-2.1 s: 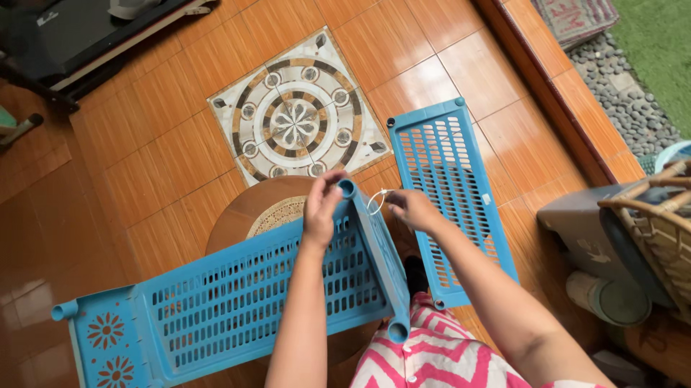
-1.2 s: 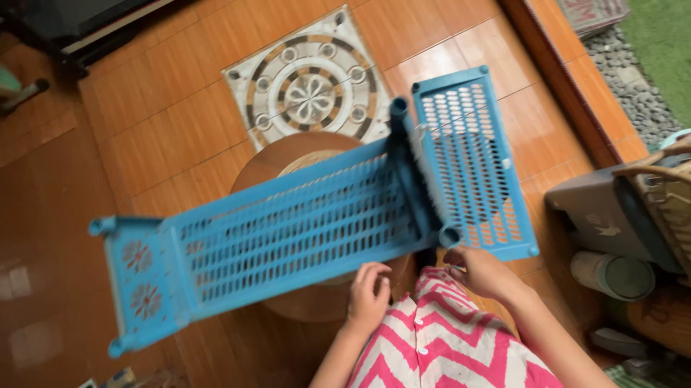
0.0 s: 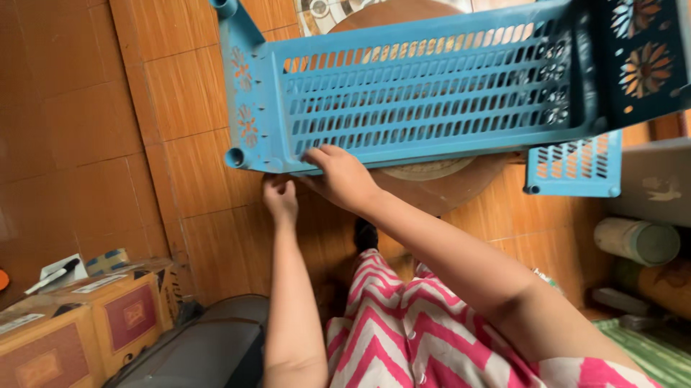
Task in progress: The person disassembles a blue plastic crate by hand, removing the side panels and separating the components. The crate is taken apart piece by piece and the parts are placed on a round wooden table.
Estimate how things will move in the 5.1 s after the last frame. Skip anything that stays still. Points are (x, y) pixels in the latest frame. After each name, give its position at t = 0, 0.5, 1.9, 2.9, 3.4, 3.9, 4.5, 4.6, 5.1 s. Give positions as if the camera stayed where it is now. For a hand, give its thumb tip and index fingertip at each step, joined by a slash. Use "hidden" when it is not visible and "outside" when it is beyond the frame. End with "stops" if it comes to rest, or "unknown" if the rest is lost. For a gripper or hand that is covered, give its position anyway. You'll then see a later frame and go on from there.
blue side panel with flower cutouts: (244, 97) (244, 97) (244, 97) (244, 97) (251, 105) (249, 104) (205, 63) (219, 69) (393, 176)
left hand: (288, 181)/(275, 170) (270, 168)/(280, 158) (256, 178)/(262, 171) (206, 59)/(196, 50) (251, 10)/(230, 4) (237, 13)/(222, 8) outside outside (452, 98)/(445, 77)
right hand: (305, 181)/(305, 160) (245, 173)/(259, 166) (241, 166)/(251, 156) (304, 79)/(307, 75) (283, 51)/(294, 50) (282, 55)/(295, 59) (321, 12)/(319, 24) (342, 14)/(334, 28) (490, 141)/(462, 143)

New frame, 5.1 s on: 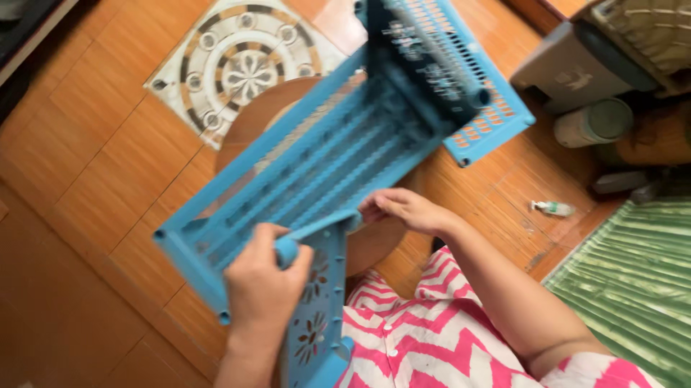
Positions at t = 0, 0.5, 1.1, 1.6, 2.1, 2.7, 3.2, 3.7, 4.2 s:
blue side panel with flower cutouts: (313, 307) (538, 191) (496, 119) (453, 74) (447, 74) stops
blue flower-cutout side panel with white zip tie: (423, 63) (423, 63) (423, 63) (423, 63) (423, 63) (423, 63) (407, 53) (405, 54) (410, 43)
left hand: (302, 241)/(284, 233) (535, 126)/(522, 120) (453, 97)/(433, 105) (455, 185)/(447, 184) (464, 153)/(460, 146) (438, 139)/(420, 128) (429, 147)/(418, 134) stops
right hand: (379, 198)/(363, 208) (551, 190)/(526, 201) (532, 148)/(526, 148) (476, 89)/(479, 89) (478, 100)/(475, 90) (477, 117)/(483, 80) (467, 111)/(473, 85) (466, 106)/(469, 83) (482, 103)/(478, 67)

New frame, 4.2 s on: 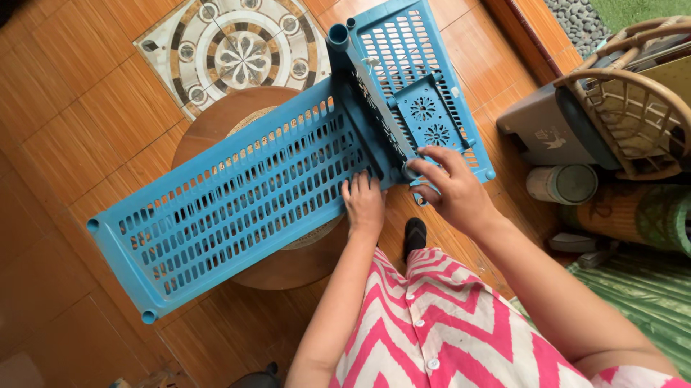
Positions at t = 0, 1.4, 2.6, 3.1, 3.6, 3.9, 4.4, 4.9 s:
blue flower-cutout side panel with white zip tie: (371, 108) (382, 96) (389, 114) (385, 97) (502, 48) (505, 123) (443, 131) (435, 119)
left hand: (384, 193)/(375, 178) (393, 177)/(379, 164) (339, 84)/(327, 74) (340, 86)/(325, 75) (362, 70)/(350, 54) (470, 134)/(447, 119) (430, 144)/(430, 142) (427, 139)/(409, 142)
right hand: (416, 192)/(414, 162) (407, 163)/(409, 183) (362, 49)/(367, 55) (344, 10)/(356, 20) outside (530, 54)/(529, 53) (527, 114)/(519, 116) (464, 148)/(462, 153)

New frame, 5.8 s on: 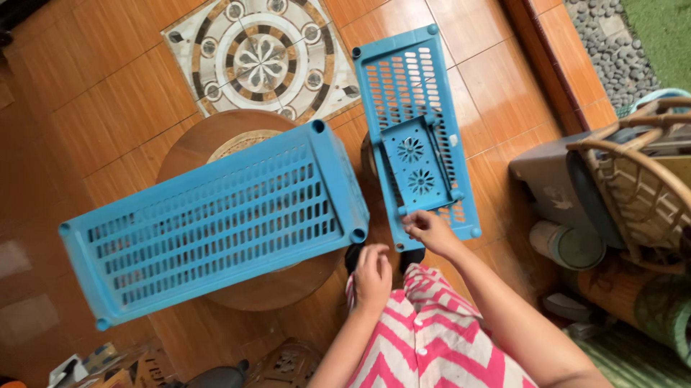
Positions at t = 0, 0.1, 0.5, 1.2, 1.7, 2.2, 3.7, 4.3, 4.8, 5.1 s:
blue slotted shelf tray: (214, 224) (214, 224) (214, 224) (214, 224) (214, 224) (225, 222) (201, 200) (213, 216) (233, 204) (252, 194)
left hand: (383, 257)/(384, 248) (367, 255)/(368, 245) (342, 235)/(341, 216) (338, 242)/(344, 220) (328, 223)/(314, 194) (319, 107)/(304, 106) (316, 112)/(309, 118) (318, 177)/(308, 156) (219, 260)/(206, 253) (194, 263)/(190, 266)
right hand: (407, 228)/(405, 223) (394, 233)/(392, 224) (361, 242)/(366, 215) (361, 238)/(366, 218) (383, 217)/(386, 208) (352, 143)/(356, 140) (351, 122)/(353, 123) (340, 221)/(355, 196) (343, 207)/(363, 177) (317, 269)/(327, 264)

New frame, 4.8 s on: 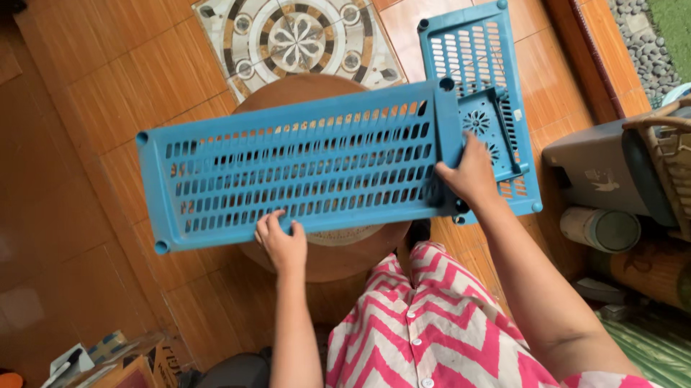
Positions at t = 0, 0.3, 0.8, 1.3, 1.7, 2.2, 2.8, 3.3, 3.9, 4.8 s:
blue slotted shelf tray: (302, 167) (300, 168) (301, 170) (325, 162) (320, 162) (310, 175) (324, 171) (328, 165) (320, 195) (328, 189)
blue rack base with two upright end panels: (308, 178) (308, 178) (309, 176) (325, 169) (321, 170) (319, 188) (330, 183) stops
left hand: (291, 223)/(279, 216) (253, 231)/(244, 236) (277, 244)/(267, 237) (360, 231)/(373, 219) (372, 296)/(376, 269) (414, 298)/(413, 266) (431, 296)/(434, 268) (437, 293)/(439, 265) (293, 315)/(287, 305) (349, 302)/(338, 286)
right hand: (440, 165)/(464, 133) (409, 228)/(420, 224) (404, 181)/(408, 184) (371, 183)/(386, 170) (369, 173)/(375, 157) (359, 157)/(361, 130) (428, 291)/(420, 268) (430, 278)/(423, 264) (376, 302)/(363, 286) (334, 324)/(315, 315)

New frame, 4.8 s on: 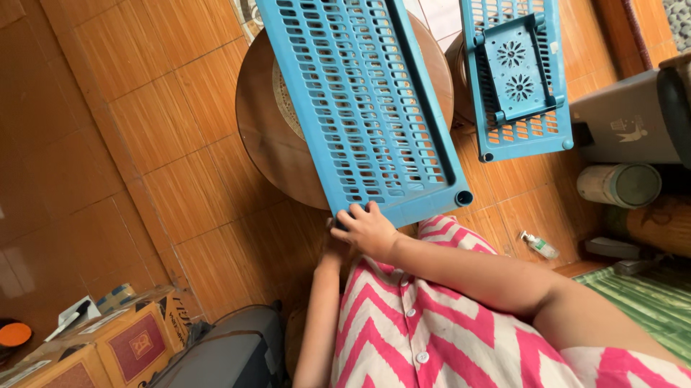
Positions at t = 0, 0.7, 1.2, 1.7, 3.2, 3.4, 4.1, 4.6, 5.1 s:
blue slotted shelf tray: (356, 92) (377, 68) (362, 87) (367, 94) (335, 78) (350, 79) (353, 69) outside (552, 15)
left hand: (364, 232)/(354, 215) (380, 221)/(350, 204) (381, 232)/(370, 221) (365, 230)/(356, 217) (297, 170)/(312, 143) (300, 175)/(315, 148) (300, 177)/(312, 143) (511, 120)/(503, 70) (514, 124)/(486, 103)
right hand: (354, 242)/(334, 231) (367, 213)/(332, 202) (369, 240)/(347, 228) (365, 237)/(347, 227) (442, 196)/(446, 170) (455, 130)/(463, 119) (446, 146)/(441, 129) (587, 196)/(566, 165) (566, 126)/(561, 118)

